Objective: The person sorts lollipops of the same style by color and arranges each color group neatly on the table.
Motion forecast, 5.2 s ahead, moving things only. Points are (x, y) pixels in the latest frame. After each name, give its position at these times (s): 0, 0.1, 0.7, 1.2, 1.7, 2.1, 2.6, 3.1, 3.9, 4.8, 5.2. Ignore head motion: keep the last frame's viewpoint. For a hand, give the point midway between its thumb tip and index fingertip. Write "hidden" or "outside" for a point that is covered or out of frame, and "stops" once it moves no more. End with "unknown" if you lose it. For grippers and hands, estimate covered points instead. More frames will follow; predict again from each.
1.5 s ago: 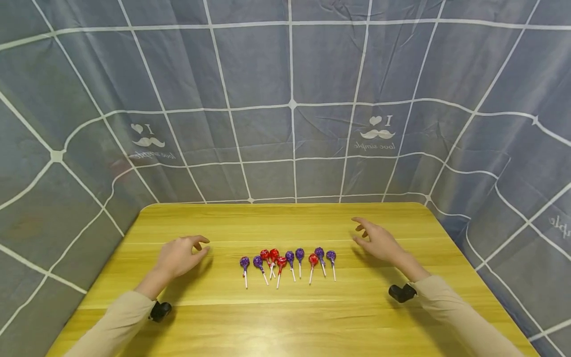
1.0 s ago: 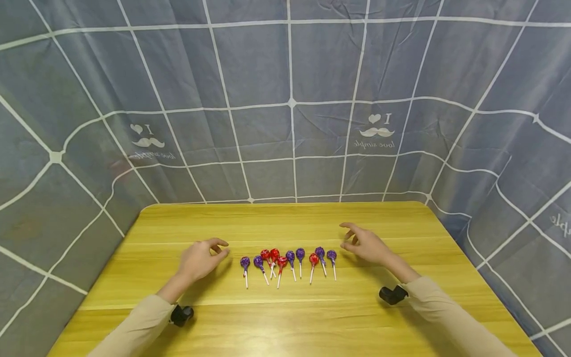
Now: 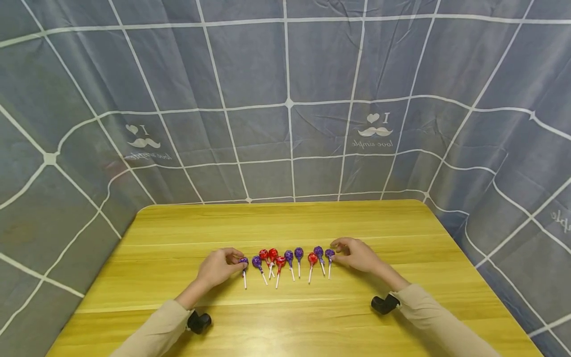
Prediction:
purple lollipop: (244, 265) (245, 265) (243, 263) (243, 262) (242, 260) (237, 257) (231, 242) (231, 232) (246, 225) (256, 210) (259, 208)
purple lollipop: (330, 257) (330, 256) (330, 255) (330, 254) (330, 254) (330, 253) (333, 241) (322, 234) (294, 226) (279, 210) (276, 208)
left hand: (241, 262) (241, 261) (241, 261) (241, 259) (240, 258) (234, 255) (229, 239) (230, 229) (245, 222) (253, 207) (256, 204)
right hand: (328, 253) (327, 253) (325, 254) (326, 254) (327, 254) (327, 253) (328, 241) (318, 233) (290, 225) (276, 208) (273, 207)

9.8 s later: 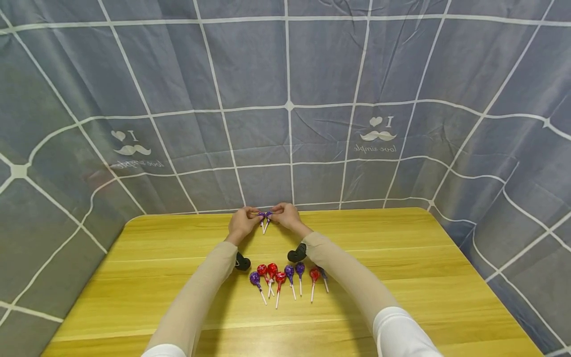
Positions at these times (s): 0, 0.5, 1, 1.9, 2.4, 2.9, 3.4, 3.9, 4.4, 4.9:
left hand: (257, 214) (255, 215) (253, 223) (252, 245) (254, 256) (256, 263) (258, 266) stops
right hand: (268, 214) (270, 213) (276, 216) (297, 237) (306, 252) (312, 264) (311, 265) (310, 270) stops

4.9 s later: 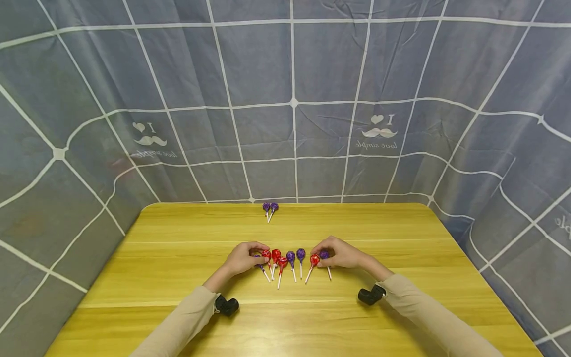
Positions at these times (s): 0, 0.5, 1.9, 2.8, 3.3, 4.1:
red lollipop: (266, 255) (267, 256) (265, 252) (264, 251) (259, 249) (261, 242)
red lollipop: (315, 261) (314, 261) (314, 256) (315, 254) (315, 249) (310, 242)
left hand: (265, 255) (266, 256) (264, 253) (263, 251) (258, 248) (258, 243)
right hand: (311, 261) (310, 261) (310, 258) (312, 255) (312, 248) (307, 241)

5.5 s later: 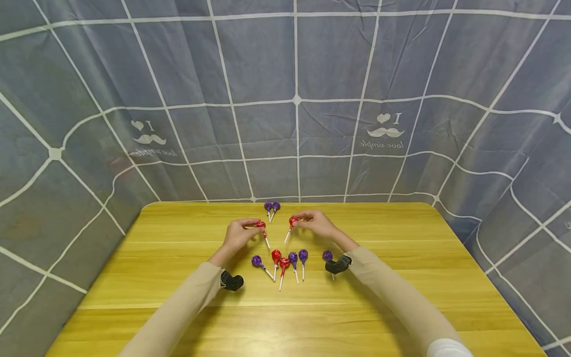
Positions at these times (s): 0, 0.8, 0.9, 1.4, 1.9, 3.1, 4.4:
red lollipop: (293, 223) (281, 220) (280, 220) (277, 223) stops
right hand: (291, 221) (278, 218) (277, 219) (274, 221) stops

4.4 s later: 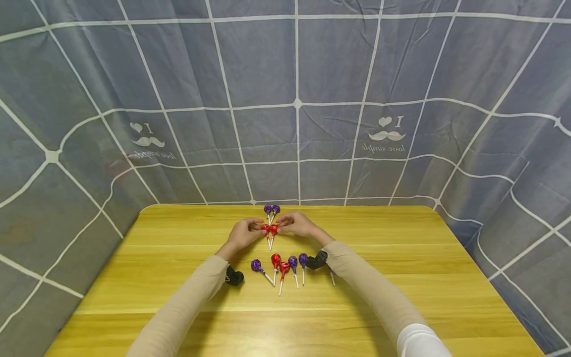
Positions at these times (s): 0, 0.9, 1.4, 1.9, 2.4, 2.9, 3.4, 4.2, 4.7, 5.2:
left hand: (262, 227) (252, 235) (244, 245) (241, 253) (248, 260) (254, 262) (255, 263) stops
right hand: (274, 227) (292, 227) (309, 233) (318, 244) (323, 255) (326, 258) stops

